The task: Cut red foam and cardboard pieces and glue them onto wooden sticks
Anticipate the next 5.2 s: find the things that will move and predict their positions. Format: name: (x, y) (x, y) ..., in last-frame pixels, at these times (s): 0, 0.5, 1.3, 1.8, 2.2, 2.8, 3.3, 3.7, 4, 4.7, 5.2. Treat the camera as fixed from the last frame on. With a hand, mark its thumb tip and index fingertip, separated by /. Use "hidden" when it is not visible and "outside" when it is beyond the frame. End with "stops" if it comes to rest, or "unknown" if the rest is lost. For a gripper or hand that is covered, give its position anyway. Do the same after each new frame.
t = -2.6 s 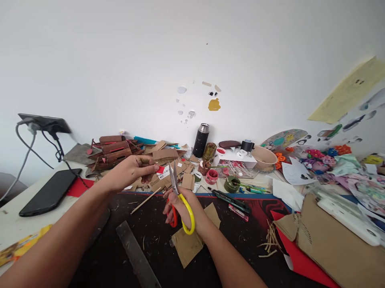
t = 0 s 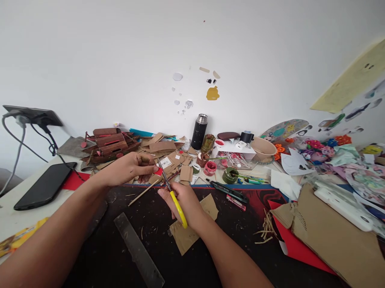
scissors with yellow and red handles: (171, 192) (172, 192) (183, 182) (182, 184) (182, 183) (182, 183) (177, 185) stops
small red foam piece: (159, 171) (159, 171) (173, 174) (170, 180) (163, 187) (165, 162) (165, 159) (169, 162) stops
left hand: (162, 171)/(153, 177) (162, 169)/(151, 176) (176, 173)/(166, 181) (172, 182)/(169, 185) (168, 186)/(167, 189) (170, 160)/(163, 164) (169, 157)/(161, 163) (172, 162)/(164, 167) stops
right hand: (156, 191)/(165, 199) (158, 190)/(168, 198) (172, 175)/(174, 182) (167, 179)/(172, 184) unknown

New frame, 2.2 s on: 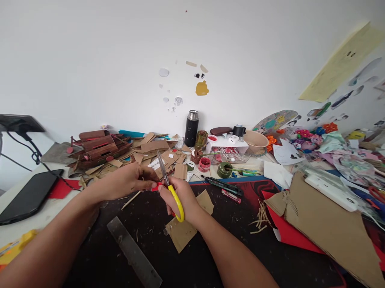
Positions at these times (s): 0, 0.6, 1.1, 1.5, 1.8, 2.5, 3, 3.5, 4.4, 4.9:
small red foam piece: (156, 187) (156, 161) (155, 158) (160, 161) (161, 163) (161, 163) (161, 163) (159, 164) stops
left hand: (160, 186)/(160, 189) (160, 159)/(155, 164) (160, 156)/(153, 163) (163, 161)/(156, 167) (164, 162)/(157, 167) (164, 162)/(158, 168) (164, 162)/(158, 168) (166, 163)/(158, 167) (163, 164)/(155, 169) (160, 165)/(155, 168)

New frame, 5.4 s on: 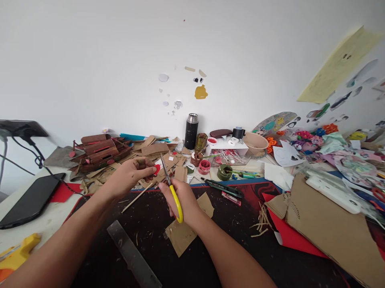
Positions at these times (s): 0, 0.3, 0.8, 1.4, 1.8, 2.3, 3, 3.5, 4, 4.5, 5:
scissors with yellow and red handles: (171, 186) (177, 182) (181, 179) (181, 179) (179, 180) (181, 179) (181, 180) (180, 179) (180, 179) (178, 180) (175, 184)
small red foam piece: (157, 170) (162, 174) (168, 180) (168, 177) (165, 179) (166, 178) (166, 179) (167, 181) (168, 179) (167, 175) (163, 183)
left hand: (159, 169)/(154, 172) (165, 174)/(159, 178) (172, 178)/(168, 179) (170, 177)/(162, 184) (170, 179)/(159, 186) (167, 173)/(159, 185) (170, 178)/(162, 186) (173, 184)/(164, 188) (173, 182)/(164, 189) (171, 179)/(163, 184) (170, 178)/(165, 182)
right hand: (155, 184)/(163, 193) (163, 175)/(167, 183) (168, 172)/(172, 178) (169, 173)/(172, 178) (166, 174)/(170, 180) (168, 174)/(172, 179) (168, 174)/(171, 180) (167, 173)/(172, 180) (167, 174)/(171, 180) (165, 175)/(168, 181) (157, 182)/(166, 186)

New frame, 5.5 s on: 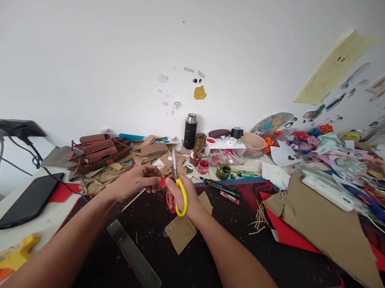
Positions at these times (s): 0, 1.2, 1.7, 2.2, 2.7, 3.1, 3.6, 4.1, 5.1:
small red foam piece: (163, 182) (167, 175) (165, 176) (165, 178) (164, 181) (165, 180) stops
right hand: (162, 177)/(168, 183) (160, 178)/(166, 184) (168, 171)/(170, 178) (166, 174)/(168, 178) (162, 176)/(166, 177) (163, 174)/(168, 178) (163, 174)/(167, 178) (163, 174)/(169, 179) (168, 172)/(172, 177)

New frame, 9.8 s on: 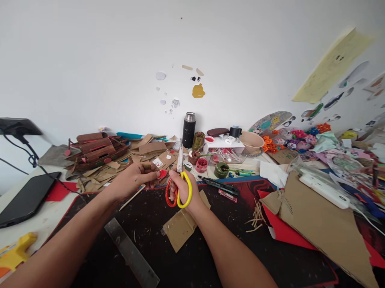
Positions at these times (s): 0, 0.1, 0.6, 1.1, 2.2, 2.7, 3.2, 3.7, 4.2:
scissors with yellow and red handles: (180, 174) (179, 174) (179, 175) (179, 175) (177, 176) (149, 203) (138, 232) (137, 215) (201, 201)
small red foam piece: (162, 174) (164, 174) (165, 176) (164, 174) (152, 166) (117, 182) (95, 203) (109, 208) (107, 217)
left hand: (166, 174)/(157, 179) (168, 175)/(158, 181) (169, 176)/(161, 183) (168, 175)/(162, 177) (157, 164)/(150, 171) (121, 175)/(111, 191) (99, 197)/(92, 211) (111, 201)/(107, 215) (108, 216)/(101, 226)
right hand: (168, 170)/(171, 174) (167, 170)/(170, 175) (166, 171)/(170, 176) (167, 171)/(171, 175) (163, 171)/(167, 177) (131, 219)/(146, 209) (135, 244)/(140, 224) (133, 218)/(137, 208) (199, 203)/(201, 196)

